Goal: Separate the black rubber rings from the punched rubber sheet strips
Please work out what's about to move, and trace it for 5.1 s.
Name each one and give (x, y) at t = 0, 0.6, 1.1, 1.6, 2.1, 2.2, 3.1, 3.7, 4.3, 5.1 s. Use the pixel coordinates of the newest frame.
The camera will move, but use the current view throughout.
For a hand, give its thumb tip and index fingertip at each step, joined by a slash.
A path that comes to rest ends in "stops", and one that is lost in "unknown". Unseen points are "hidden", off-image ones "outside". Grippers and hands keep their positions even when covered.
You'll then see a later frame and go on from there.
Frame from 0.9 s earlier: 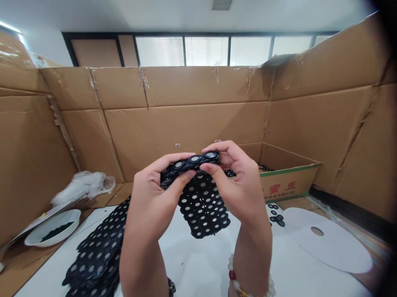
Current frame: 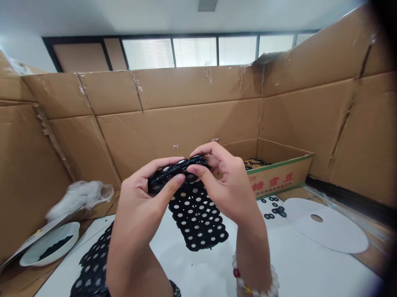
black punched rubber sheet strip: (191, 198) (190, 191) (194, 189) (191, 199) (161, 194) (134, 203) (121, 225) (134, 226) (147, 219) (140, 186)
metal tweezers: hidden hidden hidden hidden hidden hidden (195, 203) (176, 222) (190, 217) (174, 247)
black rubber ring: hidden hidden hidden hidden hidden hidden hidden (114, 171) (130, 170) (143, 165)
left hand: (187, 170)/(184, 161) (187, 160)/(172, 143) (184, 168)/(174, 157) (181, 169)/(168, 160) (128, 167)/(112, 167) (103, 176)/(63, 172) (118, 180)/(91, 171) (134, 177)/(107, 167) (148, 181)/(120, 161) (159, 189)/(119, 171)
right hand: (188, 163)/(191, 163) (198, 152)/(196, 140) (201, 161)/(192, 145) (199, 163)/(191, 145) (227, 160)/(217, 169) (193, 199)/(194, 201) (189, 202)/(189, 200) (155, 203)/(133, 207) (167, 199)/(146, 219) (167, 212)/(138, 243)

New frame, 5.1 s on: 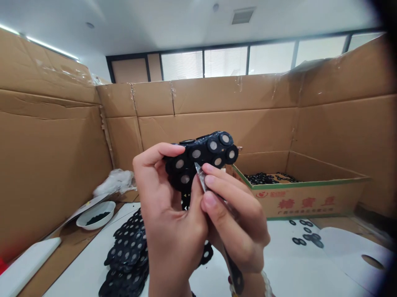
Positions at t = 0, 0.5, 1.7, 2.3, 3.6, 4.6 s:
black punched rubber sheet strip: (192, 169) (207, 158) (216, 195) (204, 191) (221, 164) (217, 182)
metal tweezers: (217, 221) (233, 206) (262, 160) (222, 170) (295, 185) (261, 160)
black rubber ring: (196, 153) hidden (209, 155) (196, 152) (225, 158) (237, 155)
left hand: (203, 176)/(186, 153) (222, 175)/(218, 158) (220, 164)/(193, 140) (205, 160)/(183, 144) (235, 167)/(212, 148) (227, 169)/(211, 158)
right hand: (208, 195)/(192, 209) (199, 188)/(196, 190) (235, 153)/(234, 160) (204, 164)/(209, 167) (252, 160)/(247, 155) (249, 148)/(246, 152)

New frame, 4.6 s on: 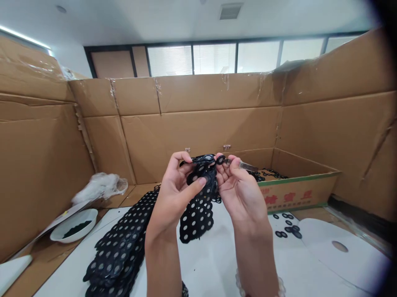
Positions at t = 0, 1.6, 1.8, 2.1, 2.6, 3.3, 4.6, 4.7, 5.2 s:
black punched rubber sheet strip: (198, 191) hidden (136, 195) (159, 194) (162, 197) (174, 196) (181, 191) (190, 187) (203, 181)
metal tweezers: (243, 165) hidden (279, 165) (230, 169) (195, 230) (196, 225) stops

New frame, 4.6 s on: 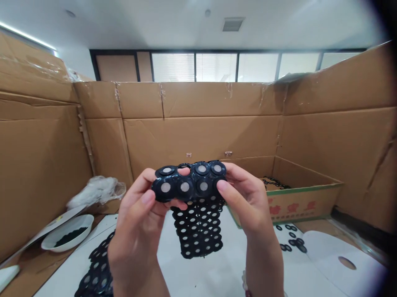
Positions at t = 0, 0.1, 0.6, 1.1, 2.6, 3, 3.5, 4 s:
black punched rubber sheet strip: (195, 202) (204, 198) (216, 191) (218, 200) (220, 193) (219, 186) (223, 198) (222, 193)
left hand: (159, 187)/(175, 183) (173, 183)/(183, 184) (187, 184)/(186, 194) (177, 183)/(181, 187) (181, 177)/(183, 182) (181, 175)/(186, 180) (185, 174)/(191, 181) (182, 175)/(188, 183)
right hand: (217, 179)/(208, 165) (225, 174)/(215, 163) (240, 168)/(233, 181) unknown

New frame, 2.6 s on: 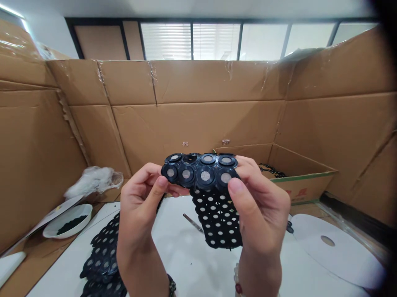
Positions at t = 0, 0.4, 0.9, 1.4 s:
black punched rubber sheet strip: (210, 194) (209, 186) (213, 199) (212, 193)
left hand: (169, 176)/(171, 180) (169, 173)/(175, 178) (172, 173)/(180, 179) (169, 173)/(177, 181)

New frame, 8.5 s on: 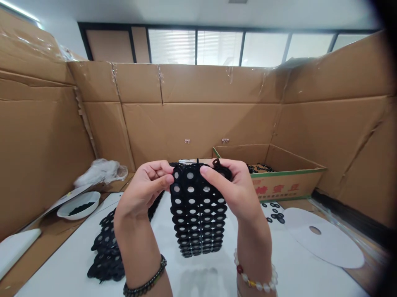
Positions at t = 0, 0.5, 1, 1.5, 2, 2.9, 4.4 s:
black punched rubber sheet strip: (198, 208) (203, 221) (191, 207) (203, 226) (200, 218) (208, 225) (213, 221)
metal tweezers: (216, 164) (221, 163) (216, 167) (224, 165) (213, 167) (223, 174) (241, 170)
left hand: (182, 180)/(172, 178) (183, 169)/(179, 176) (161, 148)/(164, 181) (175, 172)/(172, 175) (173, 167)/(172, 170) (175, 168)/(178, 177) (188, 176)/(187, 170)
right hand: (201, 167)/(216, 186) (205, 166)/(225, 185) (198, 169)/(222, 188) (206, 169)/(226, 188) (198, 170)/(219, 188) (206, 176)/(229, 194) (217, 172)/(234, 191)

